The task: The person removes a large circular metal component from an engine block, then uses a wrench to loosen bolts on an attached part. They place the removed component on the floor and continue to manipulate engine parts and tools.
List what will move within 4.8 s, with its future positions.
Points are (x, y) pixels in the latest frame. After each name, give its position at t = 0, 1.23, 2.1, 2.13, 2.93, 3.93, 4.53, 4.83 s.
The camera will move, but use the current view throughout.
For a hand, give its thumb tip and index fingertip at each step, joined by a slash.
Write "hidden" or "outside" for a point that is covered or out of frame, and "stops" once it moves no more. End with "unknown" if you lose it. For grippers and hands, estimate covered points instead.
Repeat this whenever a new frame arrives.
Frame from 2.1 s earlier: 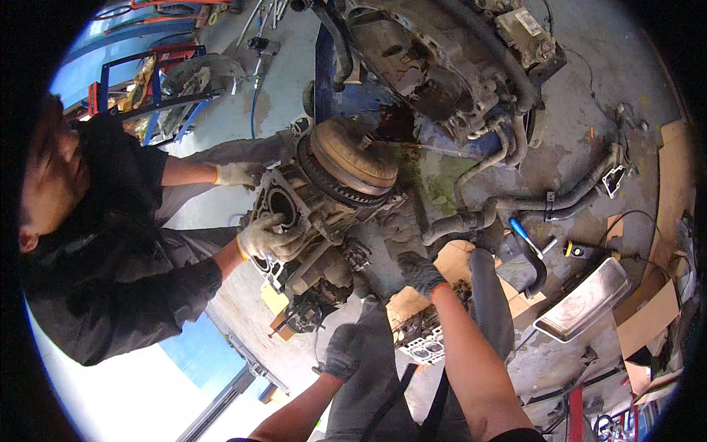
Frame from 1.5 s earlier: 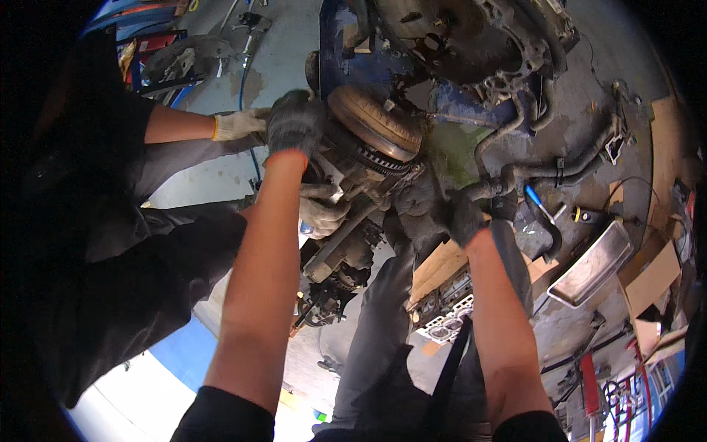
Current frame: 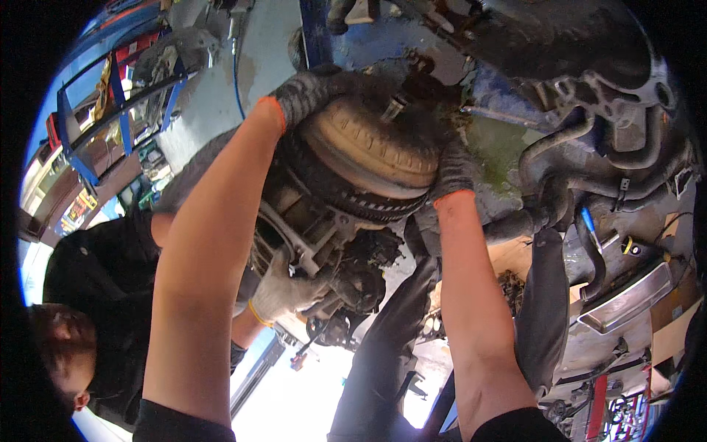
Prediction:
round metal torque converter: (373, 133) (370, 155) (371, 159) (373, 157) (368, 157) (369, 154) stops
left hand: (353, 82)/(350, 73) (335, 91)/(340, 88) (339, 96)/(343, 90) (339, 95)/(344, 89) (340, 92)/(336, 86) (341, 95)/(347, 88) stops
right hand: (447, 125)/(433, 118) (438, 133)/(421, 126) (446, 132)/(427, 130) stops

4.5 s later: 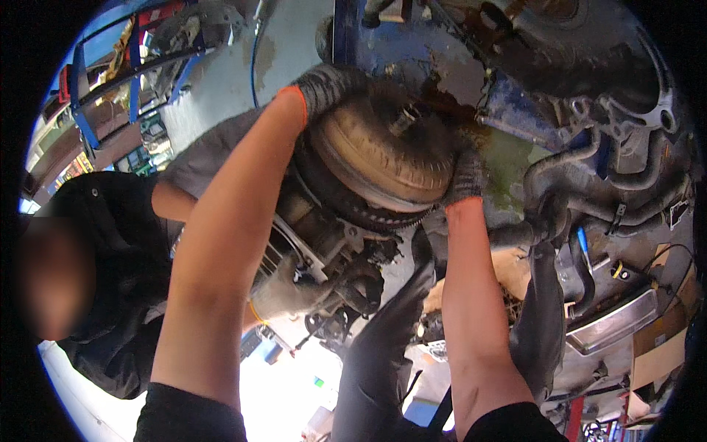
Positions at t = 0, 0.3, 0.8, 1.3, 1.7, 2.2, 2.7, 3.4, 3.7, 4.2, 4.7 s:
round metal torque converter: (384, 146) (381, 143) (384, 153) (389, 153) (389, 152) (382, 146) (386, 137) (406, 173) (463, 254) outside hidden
left hand: (367, 81)/(368, 74) (367, 82)/(369, 78) (364, 87)/(367, 83) (374, 90)/(367, 84) (376, 89)/(365, 78) (355, 71)/(362, 76) (362, 71)/(372, 78) (330, 78)/(365, 64) (391, 194)/(396, 139) unknown
right hand: (462, 134)/(444, 129) (451, 138)/(440, 133) (455, 139)/(437, 130) (454, 132)/(440, 121) (456, 133)/(440, 124) (452, 137)/(438, 126) (450, 125)/(435, 116) (508, 184)/(514, 162) (570, 266)/(589, 233) unknown

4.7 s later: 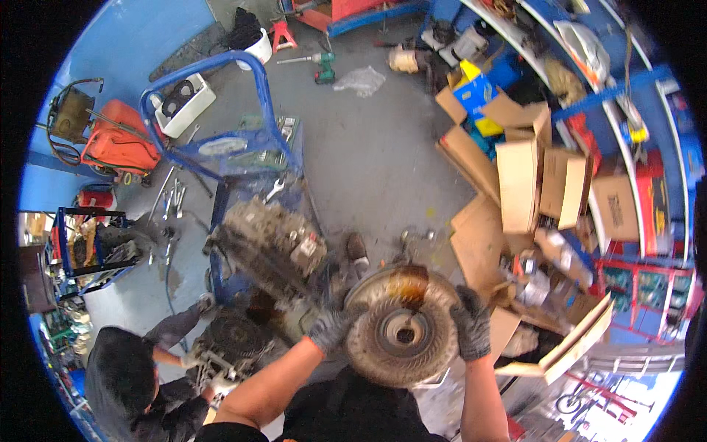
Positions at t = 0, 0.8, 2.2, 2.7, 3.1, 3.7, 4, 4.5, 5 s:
round metal torque converter: (402, 326) (425, 239) (478, 236) stops
left hand: (364, 307)/(357, 285) (414, 226)/(403, 214) (403, 257)/(397, 249) (420, 384)/(417, 385) (536, 289)/(536, 290) (467, 313)/(465, 309) (436, 335)/(433, 333) (431, 346)/(431, 341) (440, 323)/(438, 318)
right hand: (449, 307)/(458, 291) (449, 243)/(449, 234) (440, 265)/(436, 263) (423, 159)/(417, 159) (350, 135)/(346, 136) (308, 216)/(301, 220) (304, 132)/(303, 129) (329, 158)/(321, 162) (247, 125)/(230, 125)

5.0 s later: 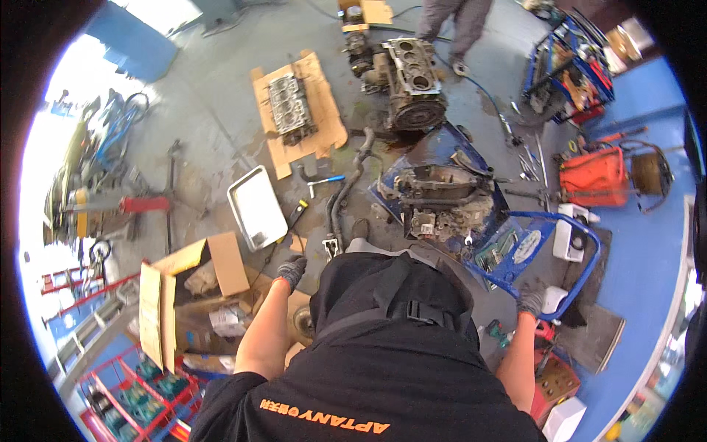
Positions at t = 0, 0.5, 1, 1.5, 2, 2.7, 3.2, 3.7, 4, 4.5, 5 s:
left hand: (304, 259)/(305, 260) (335, 277)/(327, 274) (514, 385)/(512, 372) (521, 390)/(521, 378) (387, 244)/(379, 236) (321, 284)/(319, 278) (304, 305)/(305, 304) (292, 257)/(295, 253) (285, 278)/(288, 280) (287, 265)/(288, 259) (310, 330)/(309, 322)
right hand: (523, 282)/(533, 274) (559, 272)/(569, 269) (513, 290)/(518, 286) (498, 297)/(502, 293) (488, 295)/(489, 288) (451, 255)/(444, 247) (491, 321)/(489, 320) (477, 299)/(476, 291) (489, 307)/(491, 304) (549, 305)/(561, 310) (549, 290)/(549, 294)

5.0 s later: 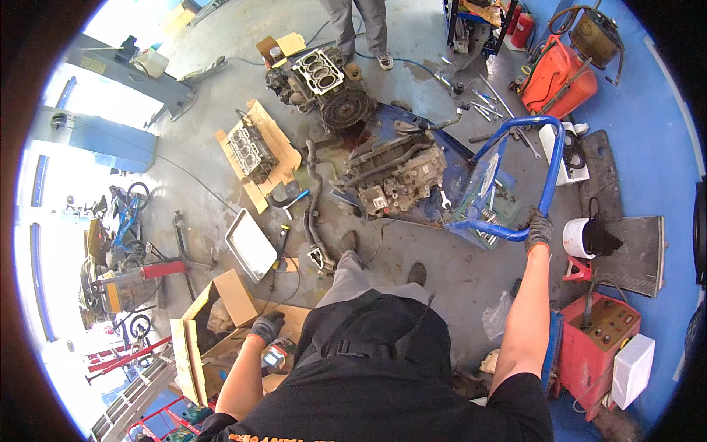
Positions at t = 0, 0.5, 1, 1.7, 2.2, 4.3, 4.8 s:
blue platform cart: (464, 188) (466, 183) (463, 188) (465, 199) (467, 200) (485, 210) (464, 215)
left hand: (281, 324)/(281, 318) (288, 324)/(291, 318) (289, 291)/(290, 285) (287, 295)/(287, 289) (282, 279)/(283, 275) (299, 365)/(298, 364) (364, 429)/(362, 427)
right hand: (532, 207)/(535, 212) (521, 199)/(524, 205) (523, 211)/(523, 216) (530, 241)/(530, 246) (524, 242)/(525, 250) (519, 252)/(515, 262) (529, 257)/(529, 265)

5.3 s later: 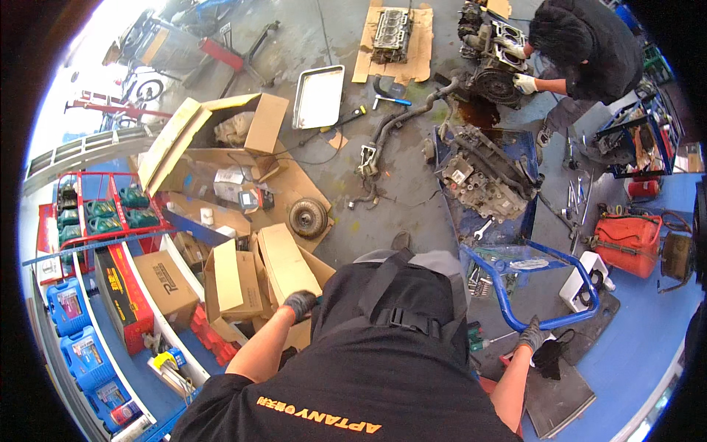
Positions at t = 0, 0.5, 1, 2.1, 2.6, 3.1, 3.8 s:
coolant hose assembly with metal housing: (398, 118) (398, 118) (398, 118) (395, 129) (396, 141) (414, 161) (422, 169)
blue-handled ratchet wrench: (392, 101) (392, 101) (392, 101) (392, 101) (392, 101) (400, 182) (395, 213)
left hand: (315, 306)/(313, 303) (310, 281)/(311, 279) (369, 211)/(369, 211) (364, 186)/(363, 184) (379, 155)/(396, 159) (387, 178)/(380, 175) (391, 203)/(391, 203)
right hand: (537, 315)/(543, 319) (492, 243)/(496, 229) (400, 187)/(402, 181) (386, 180)/(391, 172) (409, 182)/(403, 171) (458, 216)/(443, 198) (465, 220)/(466, 210)

